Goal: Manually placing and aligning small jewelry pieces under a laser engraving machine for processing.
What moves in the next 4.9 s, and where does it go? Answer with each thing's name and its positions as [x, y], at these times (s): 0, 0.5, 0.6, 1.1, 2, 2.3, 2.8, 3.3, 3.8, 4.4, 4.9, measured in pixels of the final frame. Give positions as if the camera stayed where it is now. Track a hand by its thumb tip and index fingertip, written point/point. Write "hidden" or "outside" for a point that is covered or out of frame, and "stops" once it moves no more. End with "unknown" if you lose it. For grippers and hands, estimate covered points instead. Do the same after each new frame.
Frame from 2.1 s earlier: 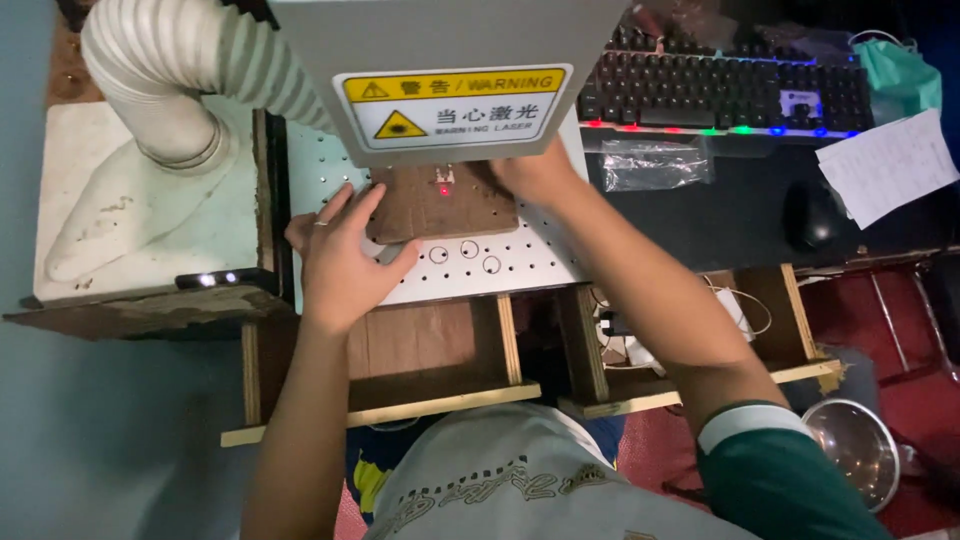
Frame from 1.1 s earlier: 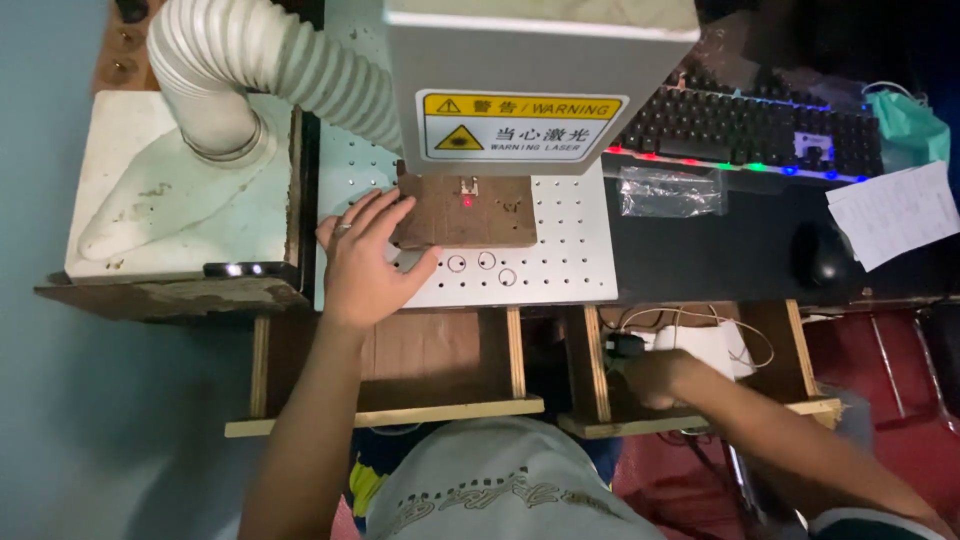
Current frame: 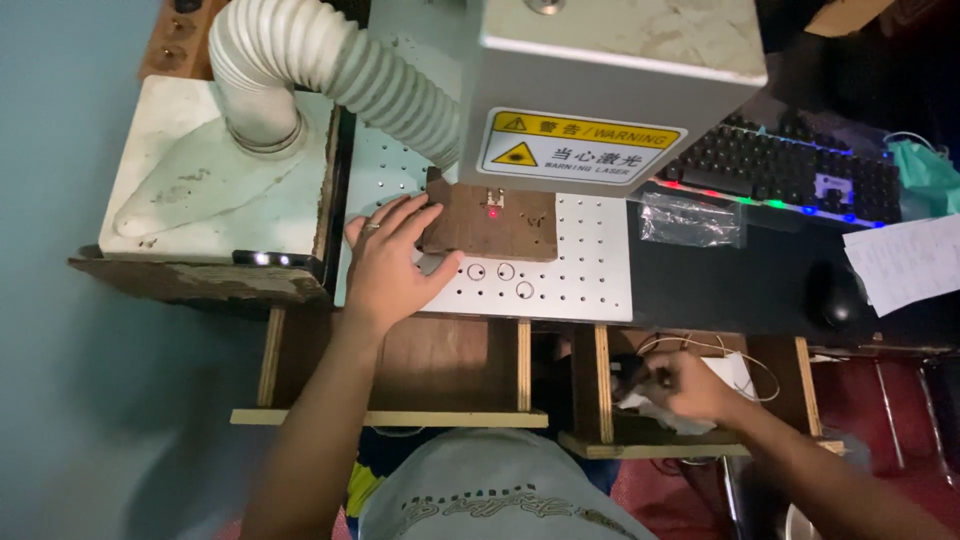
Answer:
small thin metal ring: [477, 272] [477, 272] [477, 272] [483, 263] [513, 268] [543, 256] [535, 269] [535, 253] [494, 209] stops
left hand: [460, 251]/[437, 208] [454, 252]/[436, 209] [453, 251]/[436, 210] [477, 278]/[477, 277] [513, 262]/[518, 257] [524, 264]/[536, 259] [526, 269]/[546, 280] [527, 258]/[532, 251] [481, 212]/[478, 205] stops
right hand: [641, 394]/[641, 394] [630, 383]/[650, 392] [631, 383]/[651, 392] [635, 384]/[651, 390] [633, 380]/[625, 381] [567, 285]/[571, 268] [549, 274]/[542, 273] [541, 251]/[542, 260] [513, 216]/[509, 205] [507, 219]/[498, 208] [513, 214]/[505, 206]

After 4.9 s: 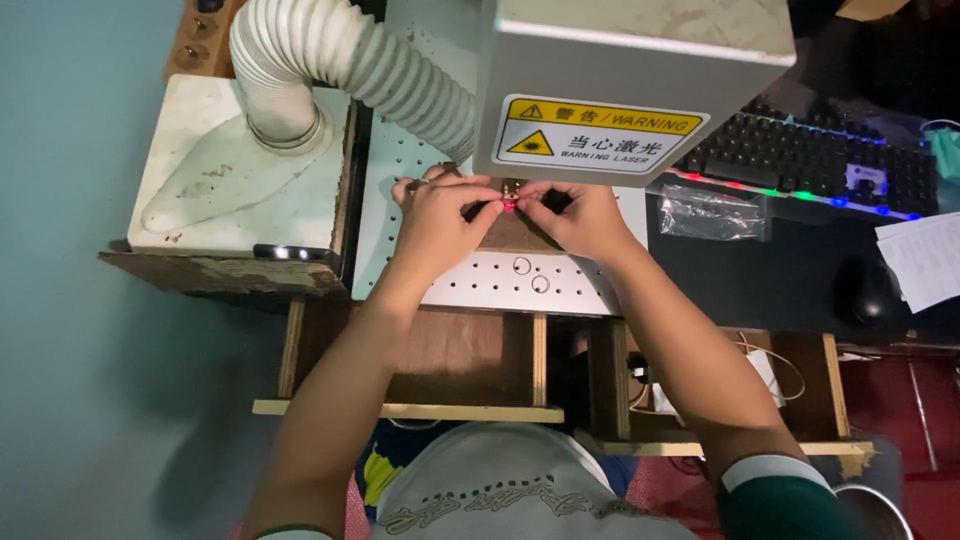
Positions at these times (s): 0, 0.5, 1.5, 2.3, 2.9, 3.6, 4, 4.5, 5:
left hand: [497, 203]/[500, 202] [498, 198]/[502, 199] [498, 197]/[500, 196] [487, 260]/[438, 179] stops
right hand: [531, 206]/[523, 198] [527, 207]/[521, 200] [527, 211]/[525, 205] [546, 260]/[564, 171] [541, 258]/[563, 171] [543, 259]/[568, 171] stops

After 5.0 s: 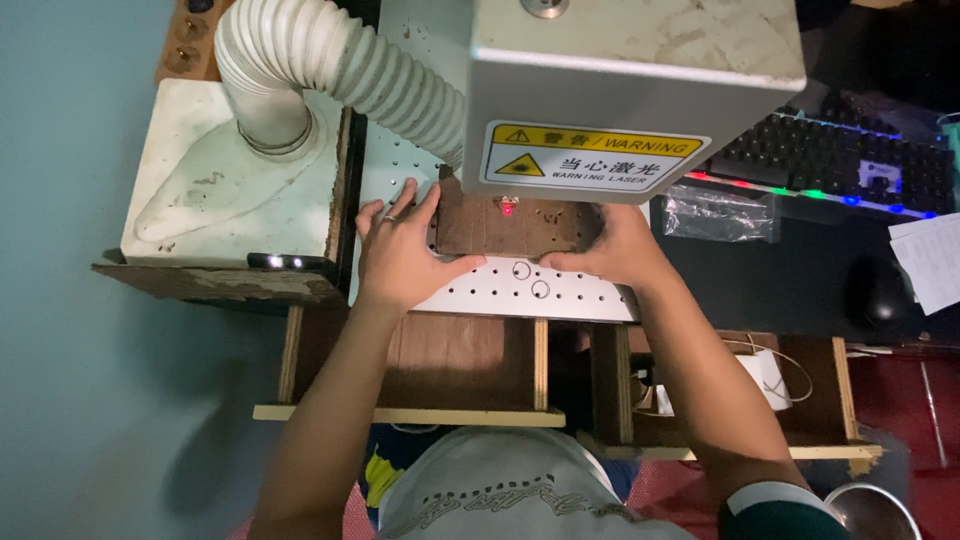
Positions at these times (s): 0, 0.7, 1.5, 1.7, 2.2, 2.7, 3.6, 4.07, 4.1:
small thin metal ring: [540, 288] [540, 288] [540, 288] [540, 288] [545, 291] [538, 258] [518, 216] stops
left hand: [486, 263]/[430, 185] [485, 262]/[430, 182] [481, 267]/[451, 189] [486, 271]/[449, 187] [546, 302]/[546, 296] [528, 278]/[545, 267] [507, 218]/[512, 217] [503, 228]/[506, 230] [503, 230]/[506, 232]
right hand: [547, 270]/[572, 179] [547, 266]/[573, 173] [517, 209]/[515, 204] [540, 162]/[540, 160] [549, 181]/[546, 165] [551, 217]/[548, 194] [521, 220]/[523, 215] [517, 228]/[511, 226] [516, 228]/[510, 227]

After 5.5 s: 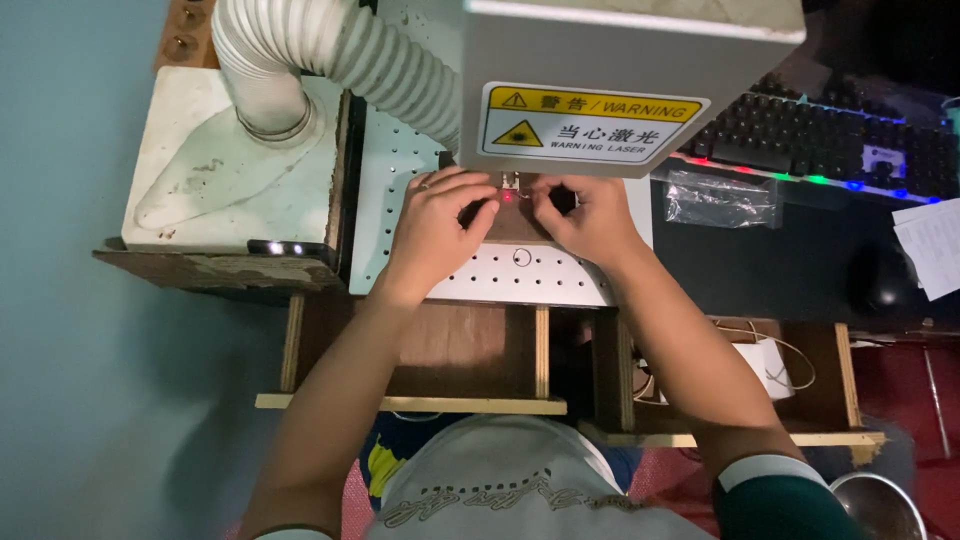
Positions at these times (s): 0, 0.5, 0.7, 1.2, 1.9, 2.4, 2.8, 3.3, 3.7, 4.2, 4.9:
left hand: [496, 202]/[497, 194] [494, 199]/[489, 189] [495, 197]/[492, 189] [499, 196]/[499, 190] [496, 192]/[496, 191] [489, 239]/[442, 166] [490, 250]/[434, 158] stops
right hand: [538, 195]/[536, 198] [535, 195]/[529, 192] [535, 199]/[526, 194] [526, 192]/[515, 185] [527, 194]/[516, 186] [533, 241]/[555, 141] [532, 251]/[537, 159] stops

